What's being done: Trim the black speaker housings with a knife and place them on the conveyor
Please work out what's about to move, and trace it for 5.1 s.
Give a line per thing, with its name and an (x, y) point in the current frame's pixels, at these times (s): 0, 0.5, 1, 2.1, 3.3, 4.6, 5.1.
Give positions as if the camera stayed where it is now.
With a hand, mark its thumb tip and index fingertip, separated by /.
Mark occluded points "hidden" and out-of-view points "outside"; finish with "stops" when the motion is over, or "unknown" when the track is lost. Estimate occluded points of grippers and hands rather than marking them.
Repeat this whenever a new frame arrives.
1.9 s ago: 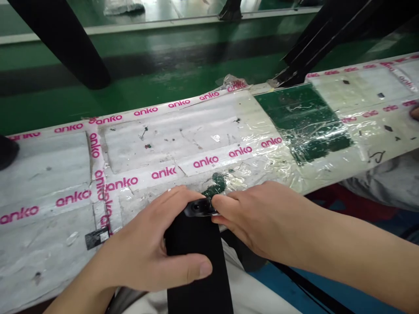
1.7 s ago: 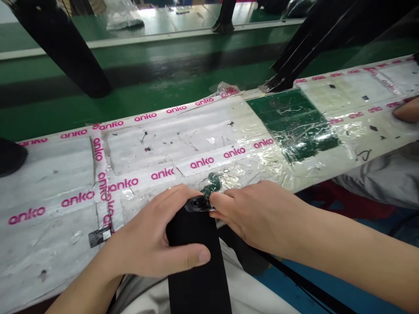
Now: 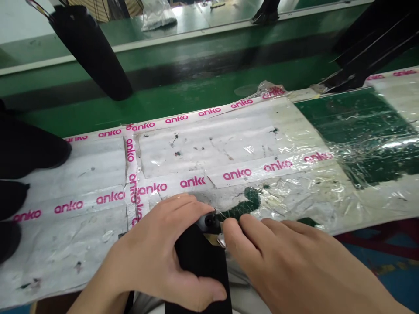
blue utility knife: (223, 242) (227, 232) (225, 221) (275, 275) (271, 271) (265, 269) (269, 269)
black speaker housing: (200, 266) (204, 265) (198, 272) (226, 271) (218, 284) (222, 281) (223, 288)
left hand: (220, 300)/(216, 218) (218, 291)/(217, 230) (211, 268)/(213, 222) (234, 297)/(212, 211) (249, 286)/(256, 223) (251, 286)/(263, 238) (256, 280)/(271, 242)
right hand: (258, 247)/(231, 238) (251, 248)/(229, 235) (248, 220)/(246, 229) (262, 277)/(246, 230) (301, 275)/(263, 248) (311, 292)/(270, 262) (332, 313)/(297, 298)

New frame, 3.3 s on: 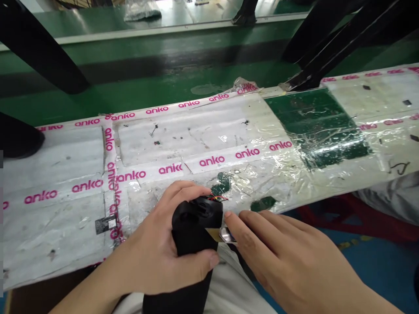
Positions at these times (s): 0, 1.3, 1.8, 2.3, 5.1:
black speaker housing: (190, 257) (194, 254) (196, 261) (184, 262) outside
left hand: (209, 250)/(214, 194) (211, 250)/(220, 207) (217, 245)/(227, 211) (204, 238)/(200, 201) unknown
right hand: (251, 236)/(223, 218) (260, 251)/(229, 230) (271, 263)/(245, 253) unknown

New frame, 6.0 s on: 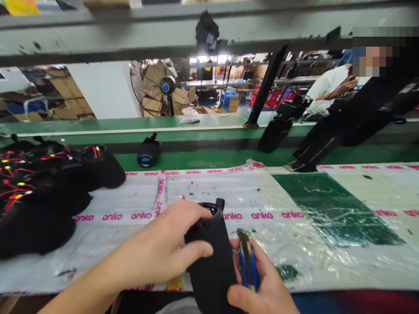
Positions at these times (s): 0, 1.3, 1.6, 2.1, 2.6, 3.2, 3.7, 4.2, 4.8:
blue utility knife: (247, 262) (278, 273) (287, 281) hidden hidden (254, 291) (234, 278) stops
black speaker housing: (211, 260) (241, 258) (249, 261) (269, 286) (242, 287) (196, 306) (200, 300) (203, 297) (203, 294)
left hand: (204, 245)/(211, 223) (259, 260)/(226, 199) (271, 259)/(230, 202) (218, 246)/(206, 211) (245, 281)/(223, 218) (214, 291)/(208, 233) (212, 290)/(210, 229) (215, 292)/(217, 230) (215, 285)/(223, 234)
right hand: (228, 285)/(228, 242) (248, 280)/(260, 247) (251, 289)/(270, 253) (305, 300)/(266, 241) (277, 306)/(239, 271) (247, 297)/(236, 276) (254, 282)/(234, 266) (255, 287)/(232, 267) (260, 296)/(232, 271)

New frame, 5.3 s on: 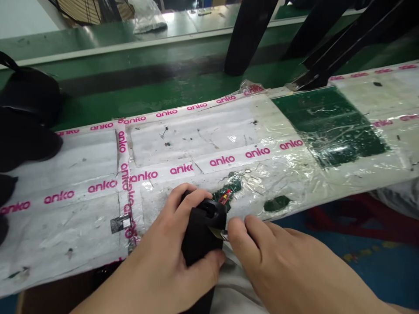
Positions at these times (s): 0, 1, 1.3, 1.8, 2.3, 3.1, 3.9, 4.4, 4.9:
blue utility knife: (225, 235) (248, 249) (258, 254) (263, 251) (231, 244) (227, 234) (225, 230) (231, 224) (293, 240)
black speaker housing: (200, 253) (194, 269) (210, 266) (216, 258) (206, 261) (203, 243) (201, 242) (204, 244) (198, 255)
left hand: (209, 246)/(220, 202) (206, 230)/(196, 196) (210, 253)/(206, 190) (237, 270)/(214, 214) (213, 256)/(198, 212) (208, 258)/(211, 204) (223, 263)/(197, 212) (214, 242)/(195, 212) (214, 236)/(193, 212)

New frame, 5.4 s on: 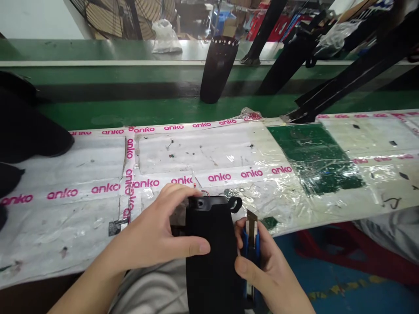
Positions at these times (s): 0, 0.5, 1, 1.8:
blue utility knife: (251, 253) (248, 250) (241, 245) (229, 239)
black speaker housing: (211, 257) (212, 251) (200, 250) (203, 246)
left hand: (208, 240)/(203, 195) (221, 246)/(208, 202) (205, 245)/(202, 223) (203, 246)/(212, 217)

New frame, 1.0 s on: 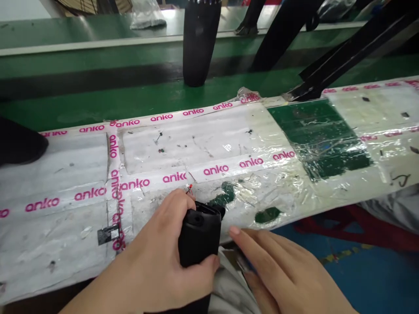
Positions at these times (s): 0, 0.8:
blue utility knife: (241, 246) (228, 240)
left hand: (202, 252)/(196, 228) (200, 252)/(208, 220)

